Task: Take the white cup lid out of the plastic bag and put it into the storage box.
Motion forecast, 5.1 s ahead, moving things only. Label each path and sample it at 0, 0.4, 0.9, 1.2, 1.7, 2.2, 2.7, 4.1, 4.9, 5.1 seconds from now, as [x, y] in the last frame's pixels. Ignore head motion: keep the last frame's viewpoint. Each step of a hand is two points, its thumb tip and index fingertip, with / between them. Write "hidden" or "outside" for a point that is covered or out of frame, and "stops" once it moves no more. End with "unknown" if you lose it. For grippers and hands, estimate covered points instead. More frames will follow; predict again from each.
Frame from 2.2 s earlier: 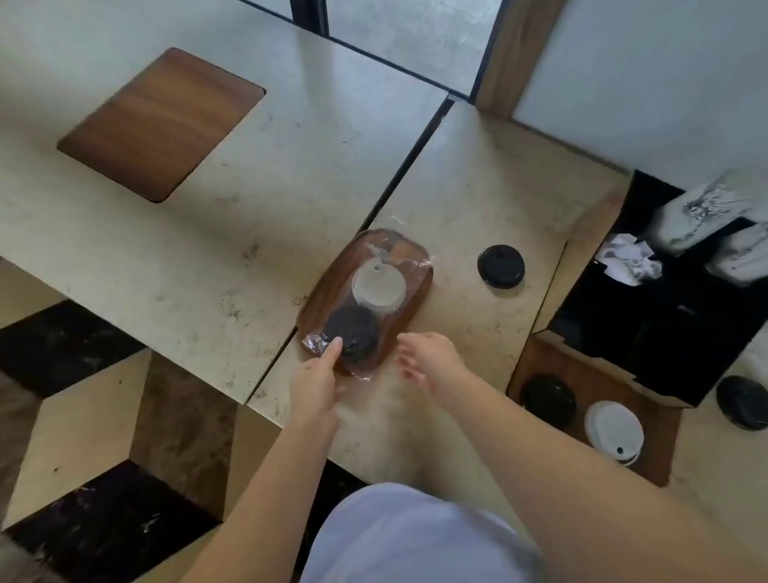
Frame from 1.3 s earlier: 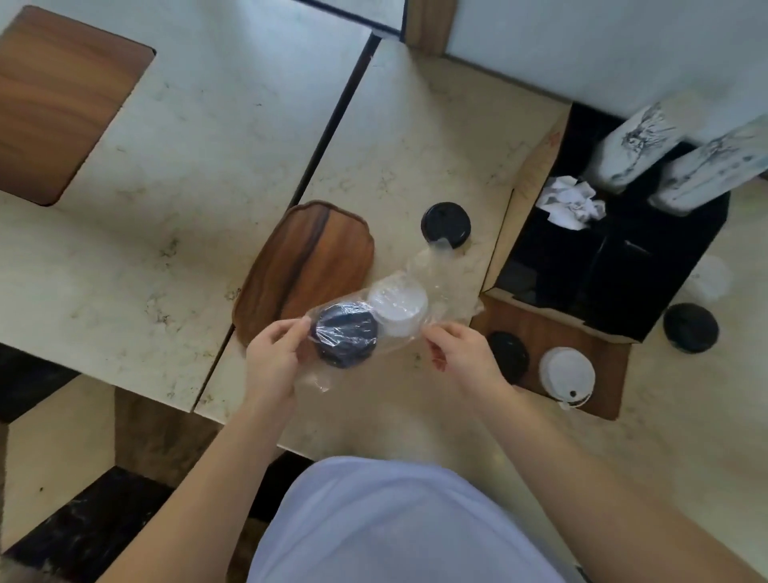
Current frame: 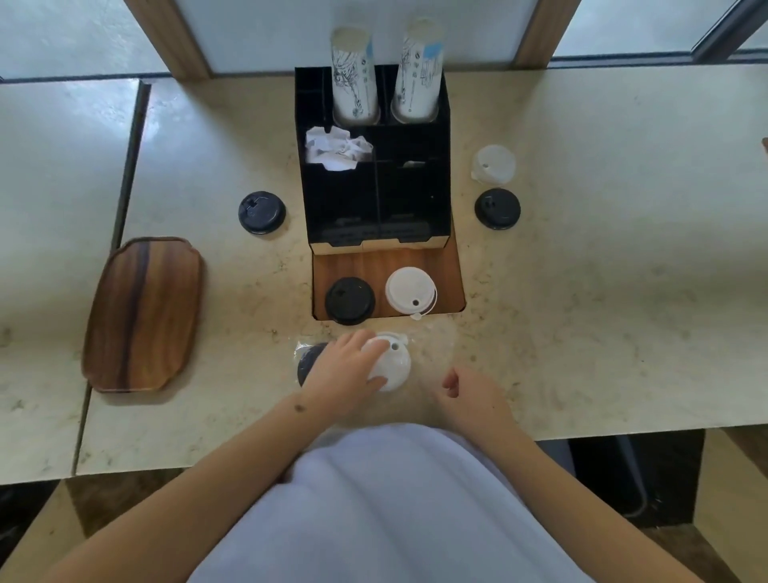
clear plastic bag: [396, 363] [405, 371] [408, 373] [408, 374] [412, 375] [409, 375] [410, 375] stops
white cup lid: [389, 362] [404, 372] stops
left hand: [384, 377]/[386, 344] [399, 382]/[406, 350] [401, 384]/[405, 351] [400, 384]/[406, 350] [398, 387]/[404, 353] [400, 385]/[403, 351] [401, 382]/[403, 344] [447, 338]/[430, 346] [440, 328]/[440, 336] [440, 327]/[443, 336]
right hand: [435, 388]/[445, 392] [430, 369]/[447, 372] [432, 366]/[441, 382] [433, 370]/[442, 386] [486, 374]/[492, 382] [448, 376]/[452, 368] [453, 373]/[461, 375] [434, 373]/[428, 365] [445, 365]/[454, 363] [438, 355]/[432, 366]

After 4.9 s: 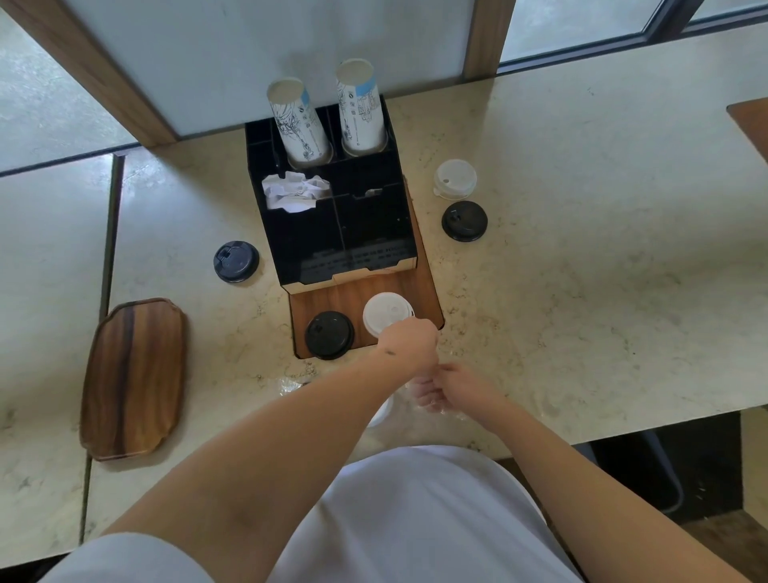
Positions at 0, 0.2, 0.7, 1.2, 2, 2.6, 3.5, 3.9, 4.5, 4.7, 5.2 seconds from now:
clear plastic bag: [402, 400] [399, 400] [400, 401] [371, 392] [364, 395] [363, 392] [364, 394] [367, 393] [368, 394] [363, 401] [365, 392]
white cup lid: [379, 410] [379, 410] [379, 410] [369, 392] [363, 396] [367, 393] [406, 374] [423, 340] [405, 361] [329, 334] [301, 249]
black cup lid: [303, 407] [303, 407] [303, 407] [315, 406] [333, 405] [334, 406] [322, 410] [322, 410] [322, 410] [320, 410] [311, 397]
left hand: [417, 351]/[419, 359] [417, 350]/[422, 358] [420, 349]/[428, 357] [369, 410]/[358, 366] [355, 411]/[350, 377] [355, 415]/[349, 375] [334, 428]/[329, 382] [334, 429]/[330, 384] [335, 431]/[333, 387] [331, 428]/[332, 386] [327, 413]/[327, 374]
right hand: [426, 388]/[432, 386] [419, 378]/[414, 391] [417, 402]/[404, 395] [396, 393]/[404, 396] [385, 389]/[387, 382] [376, 388]/[388, 377] [419, 371]/[416, 350] [428, 323]/[411, 322] [389, 359]/[402, 350] [310, 328]/[330, 324] [301, 246]/[324, 248]

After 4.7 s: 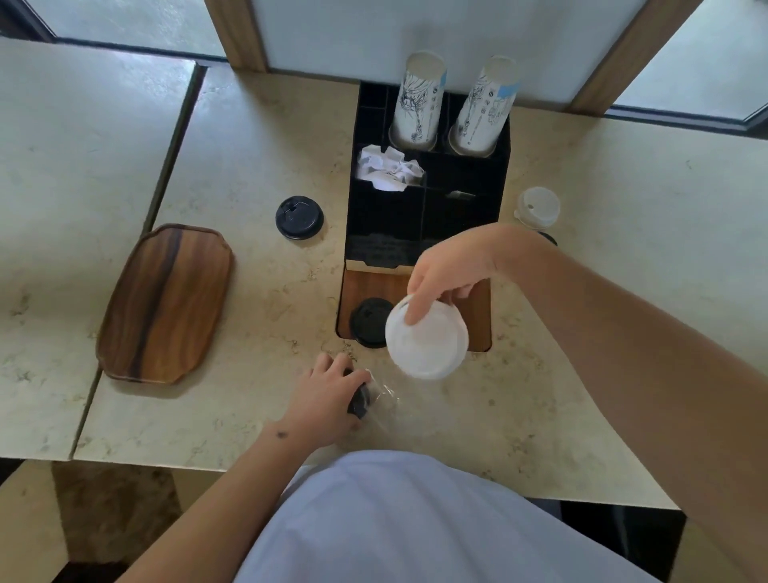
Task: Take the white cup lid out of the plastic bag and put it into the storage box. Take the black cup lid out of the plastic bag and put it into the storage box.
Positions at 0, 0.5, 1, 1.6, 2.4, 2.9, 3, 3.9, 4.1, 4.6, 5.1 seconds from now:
clear plastic bag: [396, 400] [402, 393] [404, 390] [402, 387] [404, 388] [414, 385] [410, 385] [421, 408] [432, 405] [437, 404] [440, 408]
white cup lid: [426, 338] [391, 235] [382, 233] [379, 238] stops
black cup lid: [356, 398] [355, 385] [355, 383] [353, 383] [353, 383] [353, 385] [346, 386] [379, 401] [395, 397] [401, 391] [401, 392]
left hand: [358, 417]/[368, 376] [358, 401]/[367, 363] [355, 403]/[365, 365] [360, 404]/[365, 362] [359, 407]/[366, 361] [371, 396]/[364, 357] [353, 379]/[341, 349] [362, 392]/[348, 390] [372, 391]/[362, 385] [387, 382]/[377, 374] [372, 369]/[374, 375]
right hand: [399, 323]/[408, 321] [387, 229]/[402, 237] [382, 225]/[392, 240] [383, 242]/[389, 256] [439, 310]/[435, 312] [489, 388]/[483, 389] [487, 386]/[476, 382] [421, 410]/[410, 403] [425, 401]/[418, 396] [423, 398]/[417, 395] [419, 391]/[413, 397]

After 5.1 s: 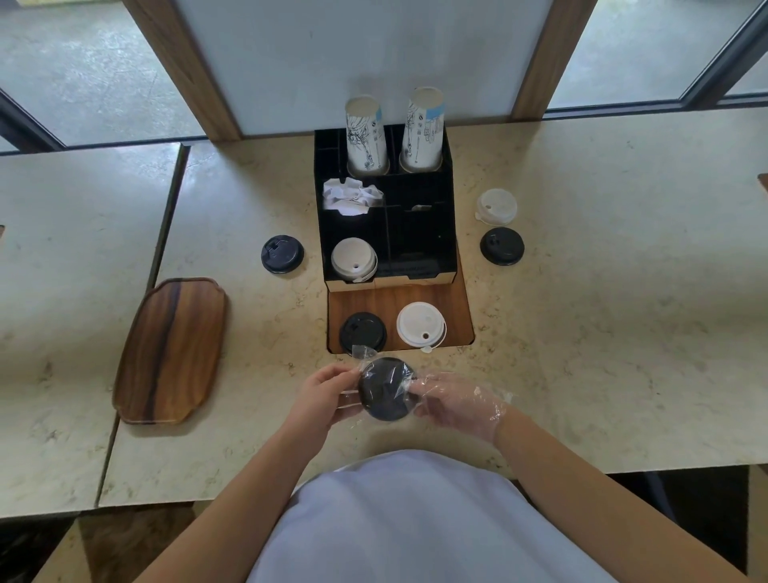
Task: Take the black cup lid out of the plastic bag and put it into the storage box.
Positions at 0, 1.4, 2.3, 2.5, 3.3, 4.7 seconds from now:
clear plastic bag: [426, 397] [386, 391] [412, 401] [414, 400] [415, 399] [304, 353]
black cup lid: [388, 388] [475, 318] [417, 255] [416, 252] [411, 253] [418, 251]
left hand: [359, 373]/[362, 378] [305, 394]/[307, 398] [318, 389]/[319, 389] [318, 388]/[320, 390] [320, 386]/[321, 391] [267, 410]/[268, 415]
right hand: [403, 383]/[399, 390] [465, 301]/[485, 302] [423, 236]/[429, 241] [421, 234]/[421, 228] [412, 271]/[412, 235] [352, 283]/[356, 289]

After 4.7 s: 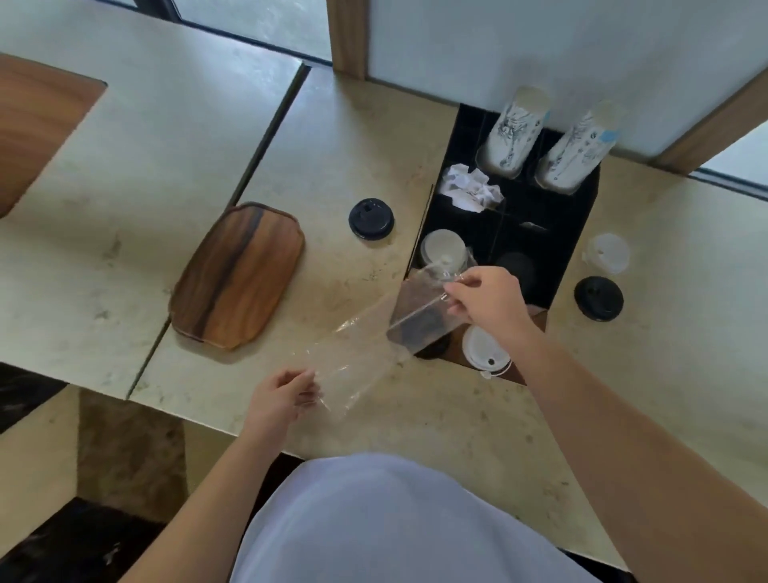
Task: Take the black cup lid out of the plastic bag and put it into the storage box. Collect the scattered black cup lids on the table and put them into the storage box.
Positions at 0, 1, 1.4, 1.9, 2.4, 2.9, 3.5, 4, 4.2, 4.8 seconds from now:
clear plastic bag: [378, 339] [319, 337] [332, 314] stops
black cup lid: [371, 219] [371, 219] [371, 219] [375, 216] [380, 209] [384, 316] [377, 349] [390, 348] [399, 337] [428, 337]
black cup lid: [425, 333] [425, 333] [425, 333] [424, 335] [422, 337] [422, 340] [426, 333] [407, 337] [409, 336] [429, 338]
left hand: [313, 373]/[313, 379] [249, 390]/[244, 397] [331, 258]/[328, 254] [388, 231]/[369, 200] [404, 222]/[368, 188] [410, 319]/[380, 292] [371, 335]/[380, 321] [392, 328]/[408, 320] [383, 303]/[410, 313] [419, 304]/[447, 315]
right hand: [450, 286]/[450, 294] [360, 260]/[361, 237] [431, 332]/[426, 322] [430, 337]/[442, 319] [417, 351]/[446, 313] [417, 355]/[445, 329] [418, 346]/[444, 314] [400, 350]/[419, 323] [401, 348]/[421, 318] [428, 354]/[443, 315]

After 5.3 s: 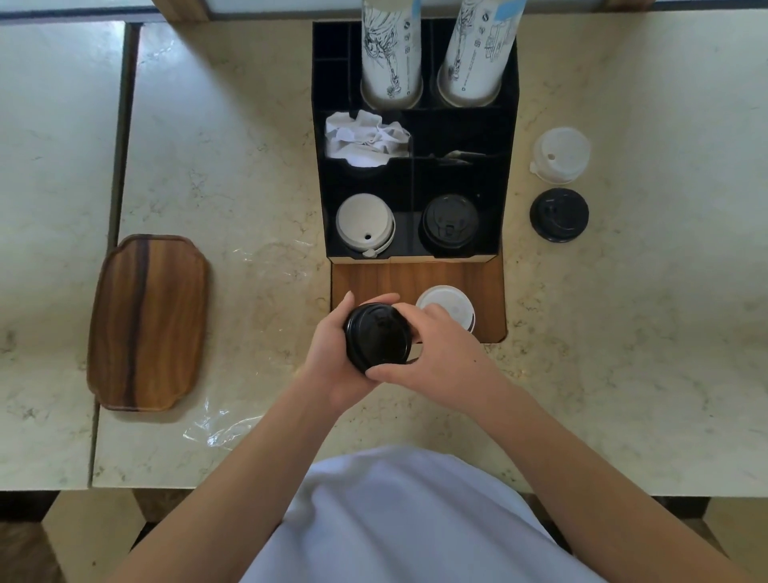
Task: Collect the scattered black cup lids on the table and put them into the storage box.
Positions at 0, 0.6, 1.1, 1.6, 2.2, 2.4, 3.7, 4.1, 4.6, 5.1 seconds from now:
black cup lid: [376, 340] [472, 293] [455, 295] [430, 330] [446, 333] [466, 305] [461, 235] [450, 211] [450, 217] [448, 219]
black cup lid: [379, 335] [468, 288] [449, 293] [429, 321] [445, 324] [463, 299] [459, 234] [449, 211] [449, 218] [447, 220]
black cup lid: [559, 214] [561, 213] [549, 227] [437, 309] [448, 317] [466, 295] [460, 232] [449, 208] [449, 216] [447, 217]
left hand: [355, 294]/[400, 301] [478, 257]/[492, 255] [454, 248]/[472, 252] [429, 270]/[446, 263] [451, 277]/[454, 252] [474, 286]/[463, 279] [451, 254]/[441, 248] [430, 253]/[429, 233] [413, 227]/[426, 232] [427, 224]/[427, 233]
right hand: [368, 370]/[381, 316] [547, 229]/[591, 197] [532, 217]/[550, 222] [417, 316]/[440, 286] [423, 328]/[442, 281] [439, 327]/[458, 274] [450, 269]/[474, 198] [456, 240]/[458, 181] [456, 253]/[454, 189] [447, 254]/[454, 187]

